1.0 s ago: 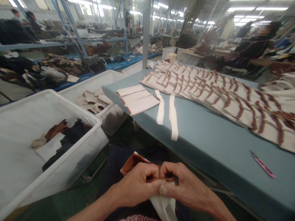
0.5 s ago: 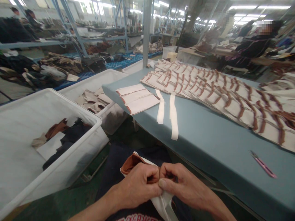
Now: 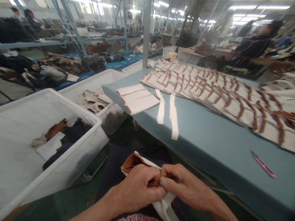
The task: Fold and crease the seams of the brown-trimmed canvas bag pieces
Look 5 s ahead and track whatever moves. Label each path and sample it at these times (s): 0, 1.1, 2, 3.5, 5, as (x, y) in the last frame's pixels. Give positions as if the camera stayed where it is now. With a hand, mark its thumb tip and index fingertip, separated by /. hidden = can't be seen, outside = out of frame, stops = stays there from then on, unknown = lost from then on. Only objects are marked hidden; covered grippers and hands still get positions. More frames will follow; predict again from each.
brown-trimmed canvas bag piece: (152, 186) (163, 184) (170, 182) (164, 183) (153, 180)
left hand: (159, 191)/(150, 189) (146, 156)/(147, 171) (157, 165)/(143, 171) (152, 161)/(145, 172) (149, 161)/(143, 169)
right hand: (160, 181)/(168, 189) (172, 177)/(180, 198) (180, 154)/(184, 170) (176, 156)/(183, 171) (162, 155)/(168, 170)

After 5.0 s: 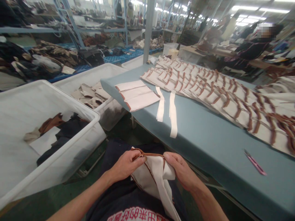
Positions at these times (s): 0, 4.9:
brown-trimmed canvas bag piece: (137, 95) (130, 72)
left hand: (148, 157)/(142, 165) (116, 64)/(119, 67)

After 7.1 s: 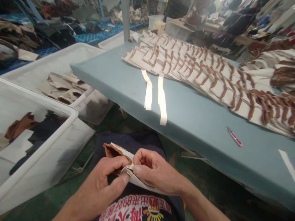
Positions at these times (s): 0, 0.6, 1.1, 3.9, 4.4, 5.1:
brown-trimmed canvas bag piece: (130, 169) (135, 165) (136, 160) (152, 165) (141, 174) (133, 167)
white fabric strap with metal ring: (289, 167) (289, 167) (289, 167) (221, 142) (161, 160) (142, 152)
left hand: (126, 171)/(128, 181) (138, 161)/(129, 175) (133, 153)/(134, 167) (152, 144)/(144, 143) (146, 150)/(140, 161) (129, 154)/(129, 150)
right hand: (126, 173)/(136, 170) (135, 161)/(140, 166) (136, 157)/(140, 165) (205, 130)/(190, 141) (151, 154)/(154, 163) (138, 142)/(142, 156)

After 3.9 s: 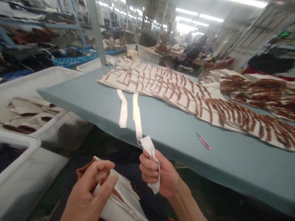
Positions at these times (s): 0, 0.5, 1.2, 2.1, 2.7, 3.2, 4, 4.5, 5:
brown-trimmed canvas bag piece: (115, 196) (97, 213) (93, 205) (94, 206) (93, 206) (95, 204) (97, 205) (97, 206) (100, 205)
white fabric strap with metal ring: (153, 162) (118, 189) (107, 183) (109, 196) (108, 195) (108, 194) (109, 197) (109, 202) (111, 210)
left hand: (114, 170)/(110, 170) (105, 180)/(100, 195) (89, 189)/(94, 182) (87, 185)/(104, 196) (90, 187)/(104, 193) (93, 193)/(98, 202) (90, 188)/(103, 194) (94, 199)/(98, 207) (98, 202)/(104, 206)
right hand: (153, 149)/(150, 160) (102, 185)/(115, 193) (96, 173)/(106, 187) (99, 194)/(103, 202) (97, 191)/(101, 201) (99, 191)/(102, 198) (101, 188)/(105, 192) (99, 194)/(103, 198) (100, 192)/(106, 191)

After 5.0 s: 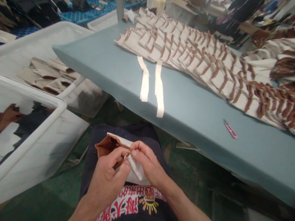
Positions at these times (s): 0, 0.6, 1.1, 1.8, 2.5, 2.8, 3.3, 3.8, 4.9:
brown-trimmed canvas bag piece: (129, 163) (127, 168) (131, 175) (126, 176) (130, 174) (137, 173) (132, 172) (134, 175) (132, 175)
white fabric strap with metal ring: (138, 168) (135, 170) (142, 202) (136, 201) (139, 206) (146, 210) (139, 202) (138, 202) (162, 213)
left hand: (127, 161)/(132, 164) (123, 148)/(129, 154) (129, 162)/(133, 171) (119, 164)/(138, 162) (124, 155)/(115, 175) (140, 160)/(118, 180) (126, 152)/(111, 174) (140, 155)/(116, 173) (145, 172)/(128, 196)
right hand: (129, 154)/(132, 153) (135, 137)/(135, 138) (136, 162)/(140, 162) (133, 168)/(141, 167) (144, 163)/(142, 171) (148, 167)/(148, 179) (132, 163)/(137, 171) (133, 162)/(143, 169) (135, 149)/(143, 164)

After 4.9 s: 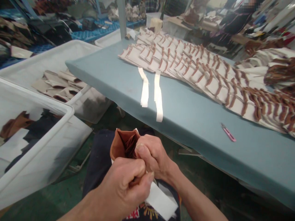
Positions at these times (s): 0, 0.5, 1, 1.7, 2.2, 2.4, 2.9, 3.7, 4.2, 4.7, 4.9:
brown-trimmed canvas bag piece: (134, 169) (140, 172) (133, 184) (138, 182) (139, 183) (138, 181) (135, 175) (134, 177) stops
white fabric strap with metal ring: (159, 200) (142, 207) (63, 198) (100, 201) (109, 201) (110, 199) (109, 198) (109, 196) stops
left hand: (145, 167)/(130, 185) (131, 164)/(109, 190) (79, 124)/(90, 146) (132, 149)/(130, 160) (135, 154)/(132, 166) (135, 152)/(135, 164) (138, 148)/(134, 162) (136, 155)/(131, 163) (134, 154)/(133, 164) (135, 157)/(131, 164) (134, 156)/(130, 163)
right hand: (136, 146)/(143, 162) (148, 144)/(135, 146) (149, 153)/(163, 156) (139, 153)/(155, 155) (134, 164)/(149, 158) (136, 163)/(148, 157) (145, 149)/(143, 151) (140, 154)/(144, 157) stops

